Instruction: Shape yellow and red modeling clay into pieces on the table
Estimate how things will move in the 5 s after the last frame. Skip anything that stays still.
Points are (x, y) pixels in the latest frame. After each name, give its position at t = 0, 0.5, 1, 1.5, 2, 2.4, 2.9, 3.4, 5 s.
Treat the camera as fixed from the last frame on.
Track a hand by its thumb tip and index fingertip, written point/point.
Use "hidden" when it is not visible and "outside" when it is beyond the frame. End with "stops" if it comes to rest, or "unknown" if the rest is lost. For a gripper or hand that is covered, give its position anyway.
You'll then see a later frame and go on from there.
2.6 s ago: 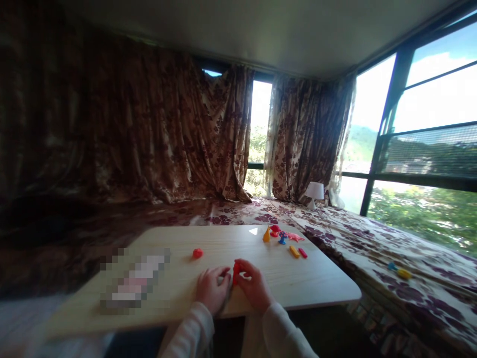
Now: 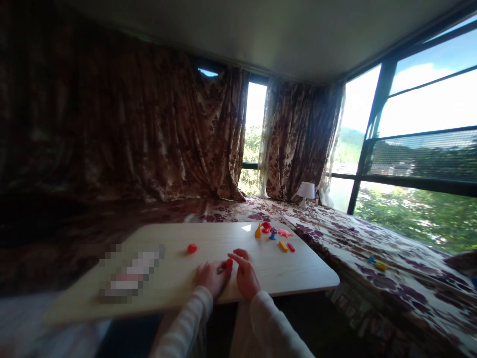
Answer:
left hand: (230, 265)/(226, 263) (231, 267)/(227, 263) (230, 266)/(226, 264) (228, 268)/(223, 266) (209, 275)/(212, 269) (218, 290)/(209, 272) (216, 288)/(209, 272) (213, 287)/(211, 272) (226, 263)/(223, 262)
right hand: (240, 271)/(226, 256) (241, 273)/(225, 260) (240, 266)/(228, 254) (236, 261)/(231, 257) (236, 274)/(224, 265) (228, 276)/(221, 266) (225, 284)/(221, 269) (222, 303)/(218, 279) (236, 273)/(224, 252)

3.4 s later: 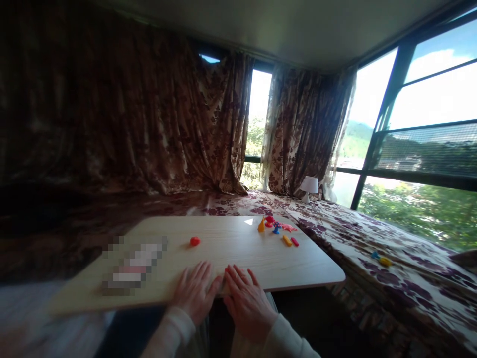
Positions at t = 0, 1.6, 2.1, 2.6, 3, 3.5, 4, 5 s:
red clay cylinder: hidden (228, 256) (228, 258) (228, 257) (228, 258) (228, 259) (228, 260) (232, 271)
left hand: (216, 280)/(214, 265) (229, 257)/(226, 255) (230, 258)/(226, 254) unknown
right hand: (225, 297)/(222, 273) (240, 267)/(227, 245) (241, 266)/(224, 249) (240, 267)/(224, 250) (242, 267)/(225, 248) (241, 266)/(223, 253) (241, 261)/(228, 245) (240, 282)/(227, 267)

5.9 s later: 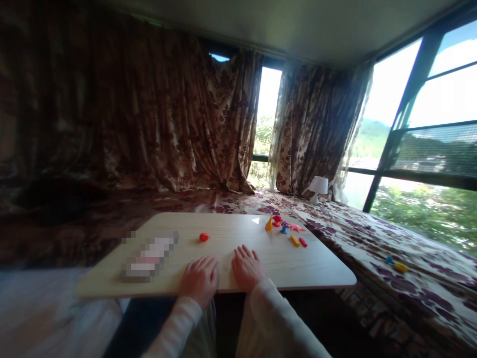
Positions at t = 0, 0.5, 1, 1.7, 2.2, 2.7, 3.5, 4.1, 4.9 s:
red clay cylinder: hidden hidden (240, 269) (250, 254) stops
left hand: (214, 268)/(219, 261) (215, 269)/(219, 261) (215, 268)/(219, 261) (248, 260)/(242, 257) (249, 257)/(242, 254) (249, 257)/(242, 254) (249, 259)/(242, 255) (248, 258)/(241, 255) (208, 226)/(204, 223)
right hand: (235, 261)/(232, 251) (235, 283)/(234, 264) (243, 279)/(234, 268) (253, 255)/(246, 243) (262, 261)/(244, 244) (262, 258)/(243, 245) (261, 253)/(245, 241) (250, 251)/(246, 247) (263, 249)/(259, 237)

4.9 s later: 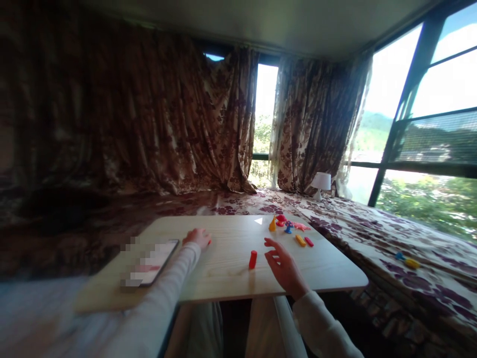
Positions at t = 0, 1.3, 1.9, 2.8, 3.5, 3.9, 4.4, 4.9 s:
red clay cylinder: (253, 260) (253, 260) (253, 260) (250, 251) (209, 246) stops
red clay lump: (208, 241) (216, 279) hidden hidden hidden hidden hidden hidden
left hand: (210, 231)/(206, 227) (205, 279)/(207, 269) (204, 279)/(206, 269) (251, 249)/(247, 247) (214, 245)/(210, 243) stops
right hand: (268, 253)/(264, 240) (217, 280)/(210, 278) (215, 279)/(208, 270) (265, 251)/(257, 248) (234, 263)/(232, 262) (242, 279)/(235, 266) (247, 267)/(243, 257) (241, 255)/(241, 251)

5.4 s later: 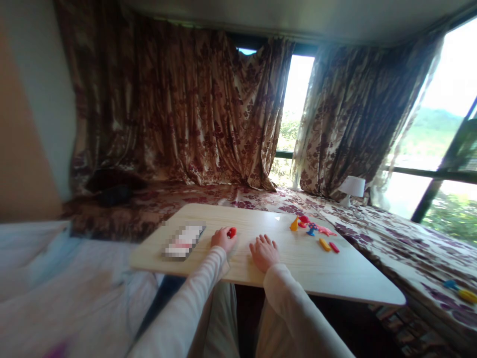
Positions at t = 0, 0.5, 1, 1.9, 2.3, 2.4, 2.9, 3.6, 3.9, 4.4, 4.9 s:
left hand: (236, 234)/(233, 231) (237, 235)/(233, 231) (236, 236)/(233, 232) (236, 230)/(232, 226) (233, 226)/(230, 223) stops
right hand: (253, 246)/(255, 240) (253, 253)/(252, 245) (256, 265)/(255, 253) (266, 245)/(265, 242) (250, 253)/(250, 244) (253, 247)/(255, 240) (256, 263)/(254, 251) (253, 263)/(250, 250) (264, 248)/(263, 241) (256, 245)/(255, 237) (246, 256)/(247, 244)

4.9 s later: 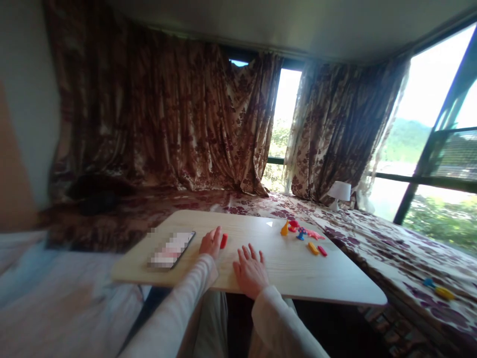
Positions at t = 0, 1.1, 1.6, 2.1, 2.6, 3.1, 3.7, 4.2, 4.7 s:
right hand: (236, 263)/(238, 251) (262, 271)/(259, 257) (250, 252)/(252, 245) (240, 254)/(242, 247) (258, 275)/(256, 260) (264, 261)/(262, 252) (264, 257)/(262, 252) (248, 251)/(252, 243) (243, 264)/(241, 252)

